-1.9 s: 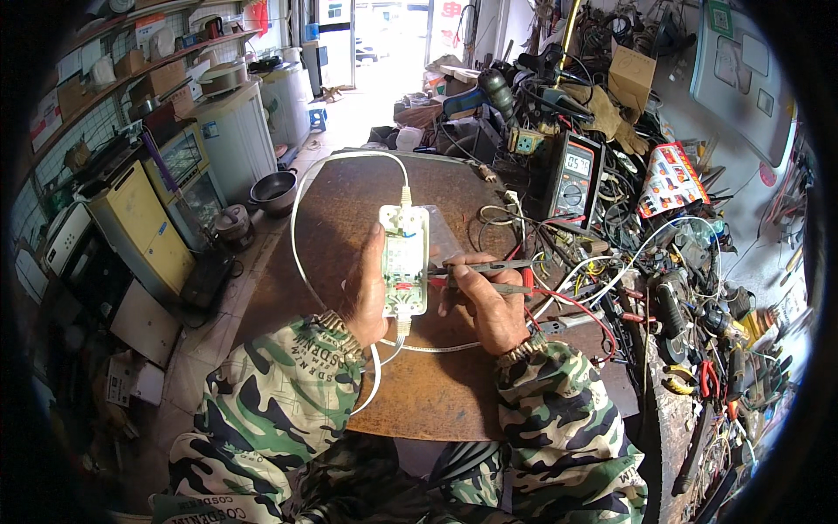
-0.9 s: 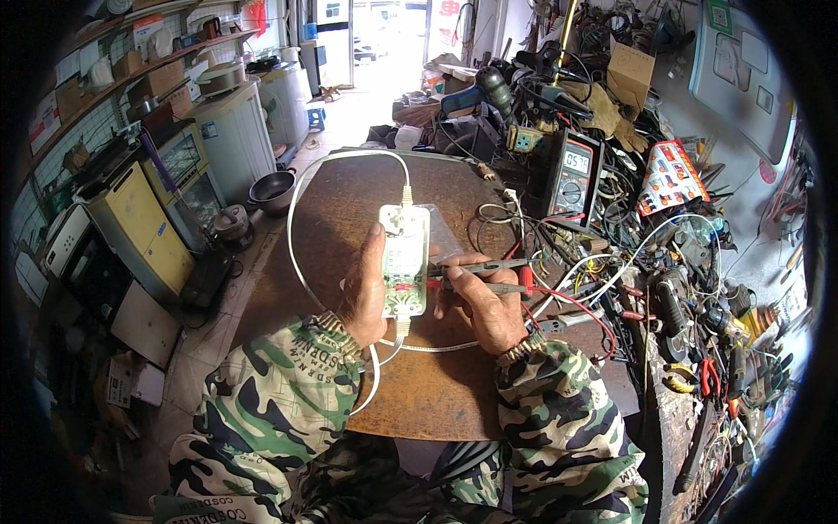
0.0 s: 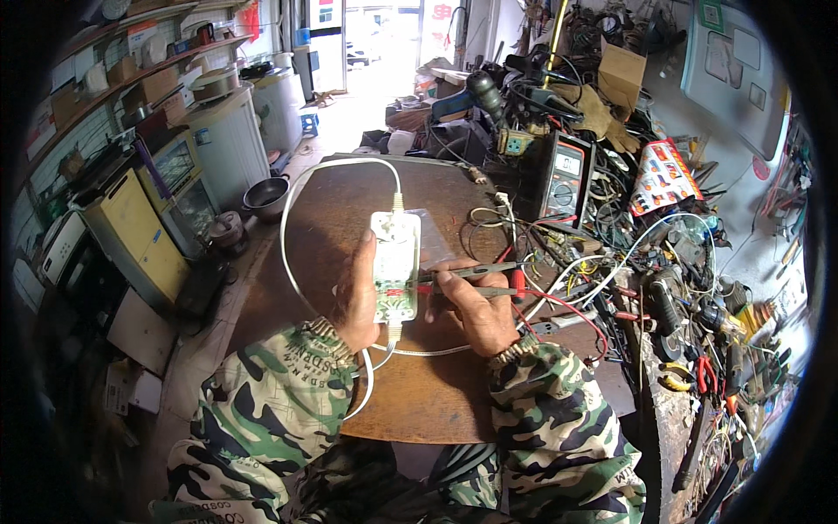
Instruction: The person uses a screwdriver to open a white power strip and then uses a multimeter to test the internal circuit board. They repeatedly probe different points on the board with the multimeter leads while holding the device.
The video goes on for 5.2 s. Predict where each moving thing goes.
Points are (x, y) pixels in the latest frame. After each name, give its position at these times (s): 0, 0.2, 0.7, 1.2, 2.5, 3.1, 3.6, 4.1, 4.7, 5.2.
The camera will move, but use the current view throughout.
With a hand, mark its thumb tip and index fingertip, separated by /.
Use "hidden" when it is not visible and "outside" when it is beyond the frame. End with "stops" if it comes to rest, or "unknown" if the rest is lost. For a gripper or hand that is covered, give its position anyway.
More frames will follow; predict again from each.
opened white power strip with circuit board: (394, 267) (395, 268) (400, 292) (411, 303) (386, 267) (416, 270) (409, 273) (401, 266) (403, 280) (407, 286)
red multimeter probe: (469, 291) (465, 288) (471, 289) (483, 291) (455, 266) (554, 346) (548, 347) (547, 346) (544, 355) (533, 368)
black multimeter probe: (470, 271) (465, 269) (484, 307) (476, 271) hidden (540, 345) (537, 348) (535, 346) (529, 355) (515, 364)
left hand: (363, 230)/(411, 239) (368, 230)/(412, 242) (397, 257)/(421, 274) (414, 290)/(427, 280) (401, 350)/(414, 278) (394, 296)/(411, 256) (386, 294)/(394, 259) (377, 286)/(386, 252) (387, 303)/(374, 270) (375, 314)/(387, 269)
right hand: (445, 273)/(432, 278) (446, 273)/(434, 276) (440, 301)/(432, 292) (449, 281)/(443, 281) (436, 267)/(435, 262) (507, 331)/(509, 324) (500, 337)/(500, 337) (499, 333)/(496, 335) (494, 347)/(487, 346) (483, 350)/(480, 345)

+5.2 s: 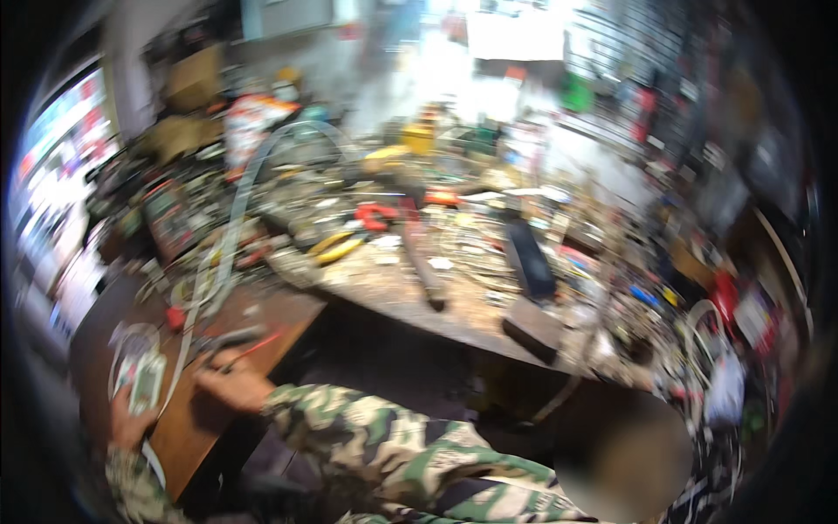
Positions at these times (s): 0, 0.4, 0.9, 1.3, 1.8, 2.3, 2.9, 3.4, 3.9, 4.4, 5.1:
opened white power strip with circuit board: (147, 384) (135, 381) (113, 373) (105, 373) (108, 373) (107, 373) (112, 379) (115, 378) (118, 386) stops
red multimeter probe: (246, 352) (202, 351) (142, 361) (141, 360) (142, 362) (146, 352) (171, 365) stops
black multimeter probe: (220, 365) (188, 351) (135, 346) (135, 345) (136, 346) (142, 339) (159, 365) stops
left hand: (150, 419)/(132, 386) (154, 407)/(129, 379) (137, 392)/(113, 380) (129, 393)/(105, 377) (132, 396)/(110, 383) (130, 391)/(110, 379) (130, 397)/(117, 379) (128, 395)/(120, 383) (132, 407)/(122, 394) stops
right hand: (195, 378)/(199, 375) (179, 355)/(189, 368) (125, 353)/(131, 359) (125, 350)/(129, 359) (125, 355)/(129, 363) (135, 348)/(144, 361) (328, 441)/(352, 443) (503, 504)/(505, 510) (504, 503)/(502, 501) (508, 514)/(502, 505) (519, 517)/(510, 513)

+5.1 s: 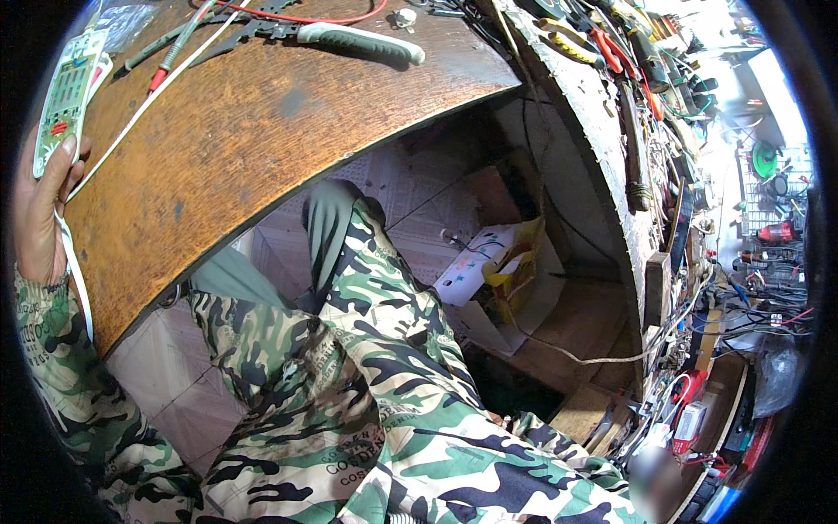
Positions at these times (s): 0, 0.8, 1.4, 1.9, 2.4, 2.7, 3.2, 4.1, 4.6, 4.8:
opened white power strip with circuit board: (68, 100) (68, 98) (73, 100) (72, 109) (75, 110) (79, 101) (76, 112) (77, 114) (81, 108) (81, 109)
left hand: (69, 142)/(66, 120) (70, 140)/(70, 112) (75, 134)/(73, 106) (75, 148)/(82, 109) (76, 148)/(76, 110) (79, 148)/(81, 111) (77, 154)/(80, 110) (76, 153)/(73, 113) (78, 155)/(79, 115) (80, 160)/(76, 119)
right hand: (454, 418)/(447, 408) (438, 350)/(427, 341) (371, 316)/(356, 296) (468, 366)/(468, 355) (505, 346)/(483, 353) (464, 387)/(457, 384) (463, 393)/(459, 390) (418, 330)/(422, 318) (477, 391)/(471, 377) (455, 374)/(451, 346)

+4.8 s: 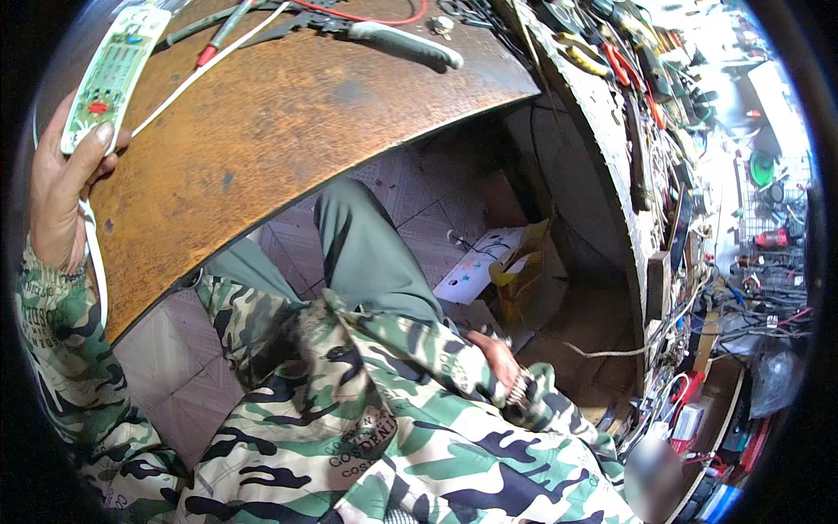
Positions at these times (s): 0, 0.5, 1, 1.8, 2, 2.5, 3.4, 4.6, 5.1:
red multimeter probe: (227, 30) (227, 30) (227, 30) (227, 30) (227, 30) (227, 30) (227, 30) (227, 30) (201, 30)
black multimeter probe: (195, 28) (195, 28) (195, 28) (195, 28) (195, 28) (195, 28) (195, 28) (195, 28) (184, 46)
left hand: (109, 127)/(104, 89) (109, 128)/(100, 95) (111, 124)/(107, 89) (107, 125)/(101, 88) (110, 127)/(104, 92) (105, 129)/(103, 92) (100, 80)/(92, 62) (102, 80)/(92, 62) (97, 83)/(83, 68)
right hand: (464, 368)/(460, 342) (462, 400)/(469, 362) (460, 406)/(470, 363) (464, 395)/(471, 351) (481, 403)/(471, 374) (472, 404)/(464, 400) outside outside (224, 2)/outside

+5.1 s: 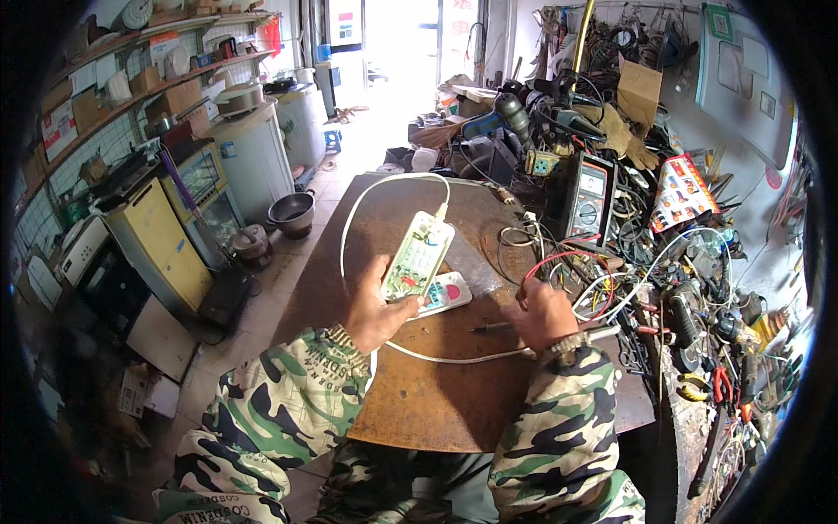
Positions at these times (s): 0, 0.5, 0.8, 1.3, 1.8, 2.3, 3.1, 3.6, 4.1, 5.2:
opened white power strip with circuit board: (418, 259) (418, 259) (426, 267) (466, 318) (469, 333) stops
red multimeter probe: (501, 325) (501, 333) (515, 295) (544, 286) (527, 301) (493, 303) (522, 305) (508, 306) stops
black multimeter probe: (490, 329) (496, 337) (526, 276) (557, 261) (549, 250) (466, 286) (445, 298) (444, 301) stops
left hand: (425, 298)/(415, 270) (423, 299)/(413, 269) (429, 303)/(422, 279) (458, 343)/(459, 317) (448, 343)/(445, 314) (481, 334)/(482, 306) (456, 311)/(458, 318) (458, 322)/(456, 320) (458, 323)/(457, 321) (453, 324)/(449, 323)
right hand: (512, 302)/(527, 295) (509, 314)/(523, 309) (519, 283)/(528, 268) (558, 255)/(573, 245) (535, 259)/(540, 245) (474, 298)/(482, 287) (503, 315)/(510, 322) (503, 298)/(495, 306) (496, 303)/(487, 311) (490, 305)/(482, 310)

